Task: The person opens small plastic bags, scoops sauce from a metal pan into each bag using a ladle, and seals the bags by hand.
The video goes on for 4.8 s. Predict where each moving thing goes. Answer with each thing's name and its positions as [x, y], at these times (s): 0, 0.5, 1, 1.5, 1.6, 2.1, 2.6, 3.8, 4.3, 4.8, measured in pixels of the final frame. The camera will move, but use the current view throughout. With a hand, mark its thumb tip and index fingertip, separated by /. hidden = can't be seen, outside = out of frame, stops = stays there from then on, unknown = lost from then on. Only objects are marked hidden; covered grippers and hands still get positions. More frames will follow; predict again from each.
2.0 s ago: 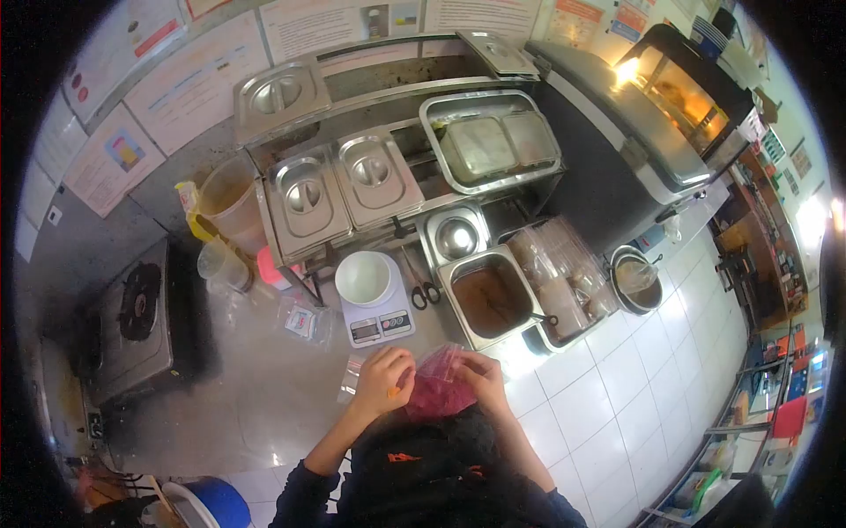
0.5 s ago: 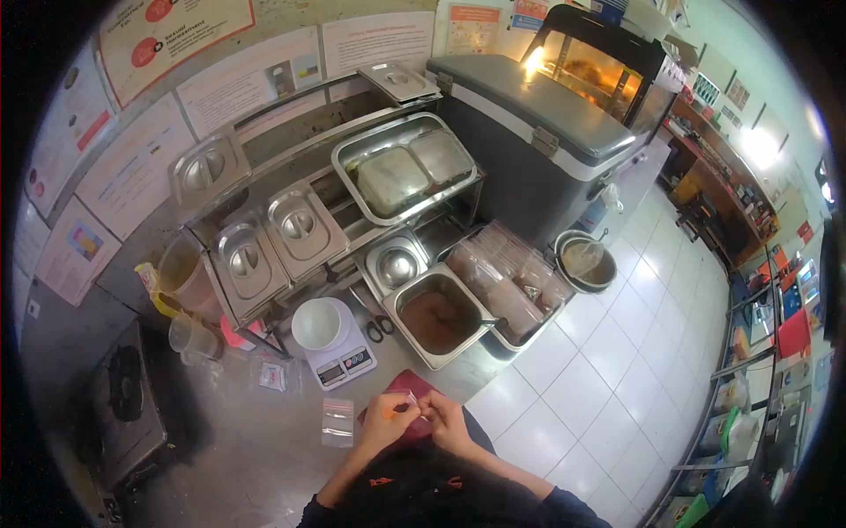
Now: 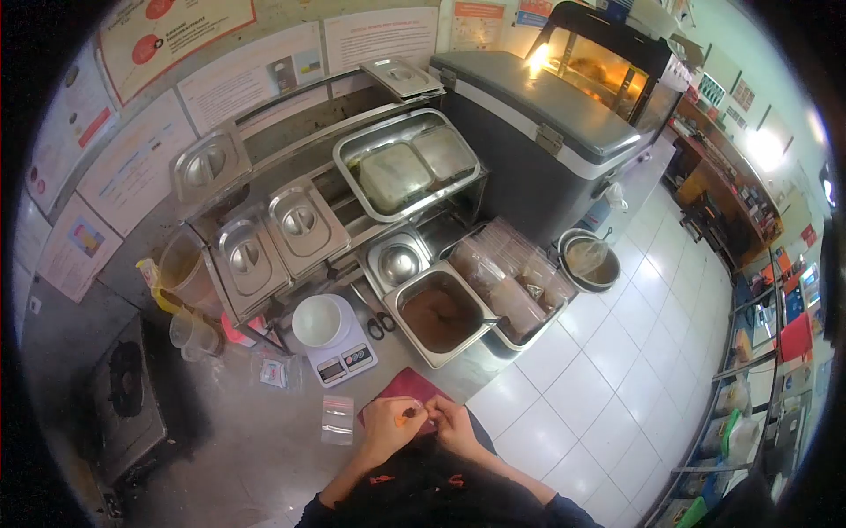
black ladle with metal handle: [481, 322] [481, 322] [481, 322] [481, 322] [481, 322] [481, 322] [464, 314] [477, 308] [507, 249] [487, 233]
small clear zip bag: [426, 411] [400, 400] [394, 407] [420, 377] [418, 374] [385, 406] [371, 381] [392, 328] [427, 297] [436, 285]
left hand: [424, 408]/[419, 405] [407, 402]/[401, 405] [385, 400]/[378, 401] [399, 381]/[399, 377] [396, 377]/[396, 376] [383, 387]/[396, 369] [378, 386]/[376, 359] [403, 335]/[388, 305] [437, 299]/[423, 272] [447, 285]/[430, 254]
right hand: [432, 413]/[429, 411] [415, 416]/[418, 405] [416, 423]/[410, 414] [438, 359]/[435, 359] [440, 355]/[434, 357] [402, 390]/[399, 384] [477, 315]/[475, 311] [511, 305]/[509, 303] [555, 257]/[551, 254] [540, 243]/[538, 238]

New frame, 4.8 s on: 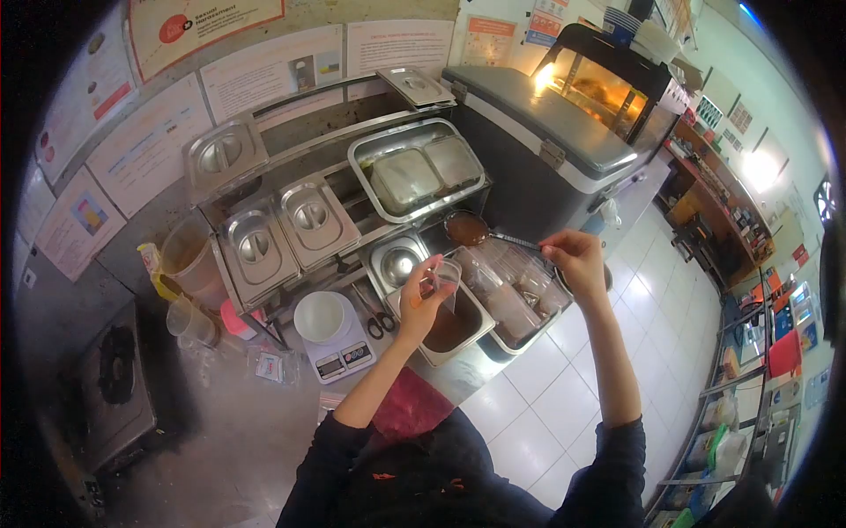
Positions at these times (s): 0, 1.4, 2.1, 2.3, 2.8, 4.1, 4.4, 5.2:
black ladle with metal handle: [494, 236] [469, 272] [485, 321] stops
small clear zip bag: [443, 284] [424, 300] [439, 341] [441, 356] [439, 369] [549, 291] [549, 292] hidden
thin stack of clear zip bags: [328, 405] [328, 405] [328, 405] [328, 405] [328, 405] [349, 410] [366, 392] [356, 379]
left hand: [454, 284]/[439, 254] [433, 298]/[416, 270] [431, 331]/[425, 310] [433, 339]/[432, 335] [435, 354]/[436, 355] [341, 399]/[339, 395] [344, 372]/[340, 370] [383, 337]/[381, 329]
right hand: [543, 247]/[542, 242] [508, 287]/[506, 286] [444, 347]/[445, 324] [445, 356]/[444, 340] [441, 364]/[447, 359] [554, 291]/[558, 288] [554, 295]/[558, 287] [445, 356]/[443, 351]

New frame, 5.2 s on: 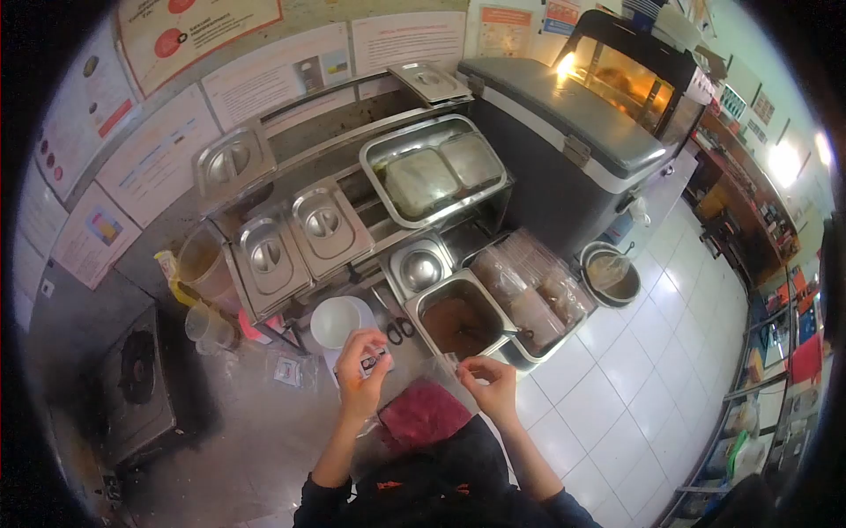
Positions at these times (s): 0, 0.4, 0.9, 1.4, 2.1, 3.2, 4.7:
black ladle with metal handle: [502, 334] [502, 334] [502, 334] [502, 334] [502, 334] [502, 334] [487, 314]
small clear zip bag: [451, 364] [437, 347] [439, 378] [442, 366] [435, 359] [413, 404] [406, 331]
left hand: [394, 352]/[391, 345] [425, 372]/[423, 367] [431, 368]/[431, 370] [431, 369]/[421, 370] [426, 367]/[422, 350] [414, 380]/[426, 368] [413, 334]/[404, 304]
right hand: [461, 369]/[459, 364] [435, 375]/[438, 370] [445, 377]/[453, 374] [456, 364]/[463, 367] [443, 353]/[440, 348] [431, 387]/[430, 381] [524, 321]/[520, 316]

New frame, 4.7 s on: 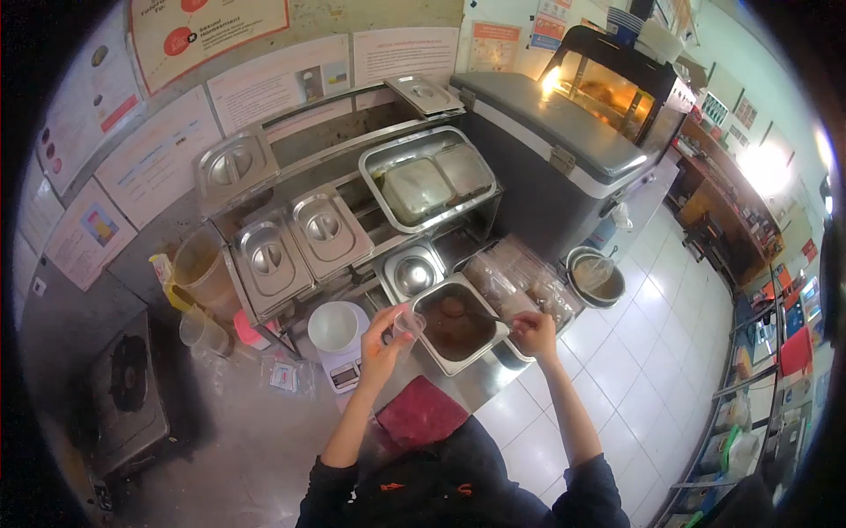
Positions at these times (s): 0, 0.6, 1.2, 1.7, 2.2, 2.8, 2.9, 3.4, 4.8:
black ladle with metal handle: [481, 314] [534, 263] [532, 228] [519, 232] [517, 232] [503, 244] [502, 247] [494, 286] [497, 332]
small clear zip bag: [407, 329] [451, 306] [464, 295] [463, 286] [461, 283] [456, 284] [454, 286] [430, 311] [463, 357]
left hand: [415, 331]/[405, 303] [453, 296]/[448, 274] [468, 286]/[462, 259] [465, 275]/[461, 249] [463, 271]/[459, 244] [458, 274]/[452, 245] [456, 278]/[448, 249] [432, 305]/[426, 283] [459, 338]/[463, 337]
right hand: [516, 320]/[512, 316] [584, 279]/[576, 274] [597, 251]/[585, 244] [587, 261]/[574, 249] [587, 263]/[573, 252] [564, 267]/[555, 258] [558, 269]/[550, 261] [530, 306]/[525, 301] [468, 348]/[467, 343]

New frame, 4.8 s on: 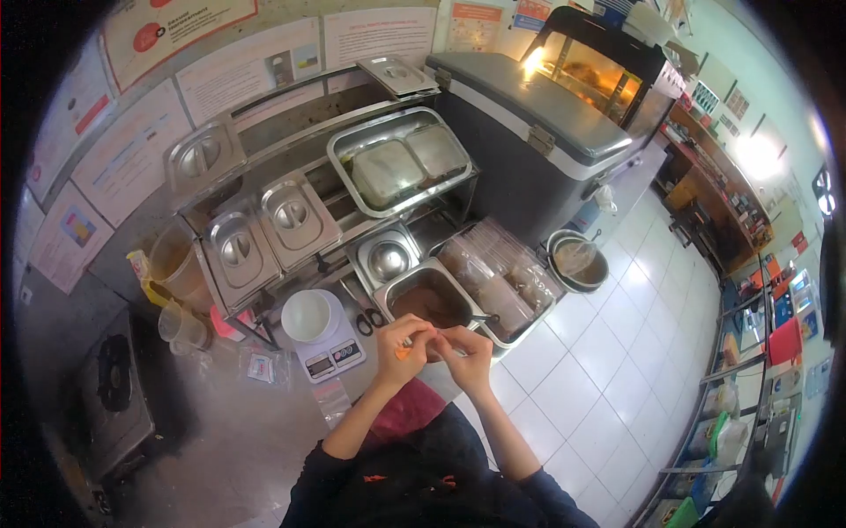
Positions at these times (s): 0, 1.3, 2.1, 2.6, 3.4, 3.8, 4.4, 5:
small clear zip bag: [434, 347] [542, 280] hidden hidden hidden hidden hidden hidden
thin stack of clear zip bags: [332, 401] [337, 408] [366, 395] [342, 381] [350, 379] [311, 372] [325, 376] [342, 381]
left hand: [429, 327]/[432, 326] [342, 408]/[335, 405] [352, 380]/[351, 377] [321, 373]/[319, 372] [335, 370]/[330, 366] [295, 370]/[296, 372] [356, 391]/[365, 387] [383, 382]/[382, 375]
right hand: [439, 337]/[438, 332] [545, 283]/[553, 272] [368, 388]/[362, 362] [368, 377]/[365, 361] [370, 371]/[365, 360] [383, 371]/[384, 355] [380, 389]/[373, 385] [397, 376]/[395, 372]

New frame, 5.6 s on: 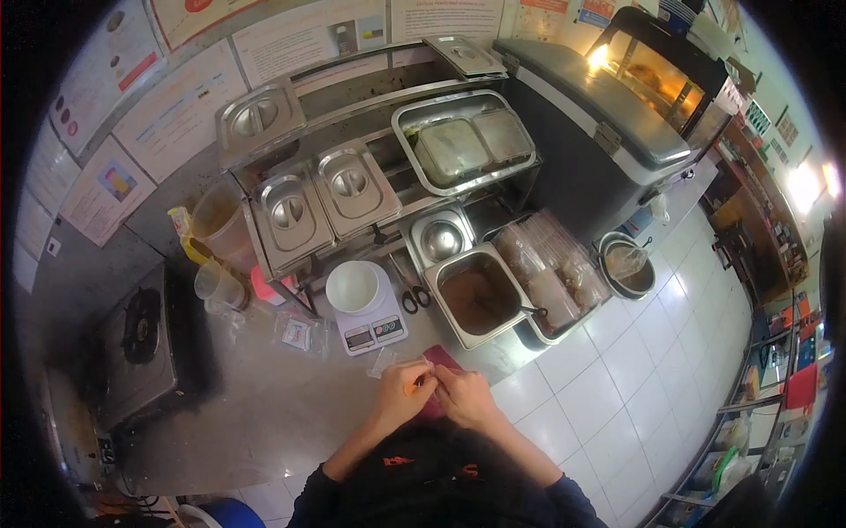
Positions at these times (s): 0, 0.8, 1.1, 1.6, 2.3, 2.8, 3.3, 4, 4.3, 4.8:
black ladle with metal handle: [522, 310] [522, 310] [522, 310] [522, 310] [501, 282] [487, 298] [507, 280] [563, 232] [559, 211] [543, 211]
small clear zip bag: [434, 374] [443, 362] [457, 340] [416, 360] [373, 351] [379, 343] [424, 289] [474, 274] [483, 262] [485, 248]
thin stack of clear zip bags: [385, 362] [409, 381] stops
left hand: [430, 372]/[425, 373] [425, 369]/[423, 359] [405, 350]/[403, 345] [422, 362]/[432, 347] [381, 355]/[368, 324] [396, 351]/[383, 320] [434, 294]/[421, 263] [479, 266]/[473, 239] [488, 259]/[480, 229] [492, 247]/[482, 212]
right hand: [436, 380]/[439, 375] [457, 347]/[458, 344] [470, 334]/[467, 330] [485, 321]/[488, 308] [517, 286]/[519, 287] [504, 298]/[499, 292] [542, 294]/[539, 285] [606, 257]/[603, 247] [609, 241]/[606, 228] [601, 241]/[590, 228]

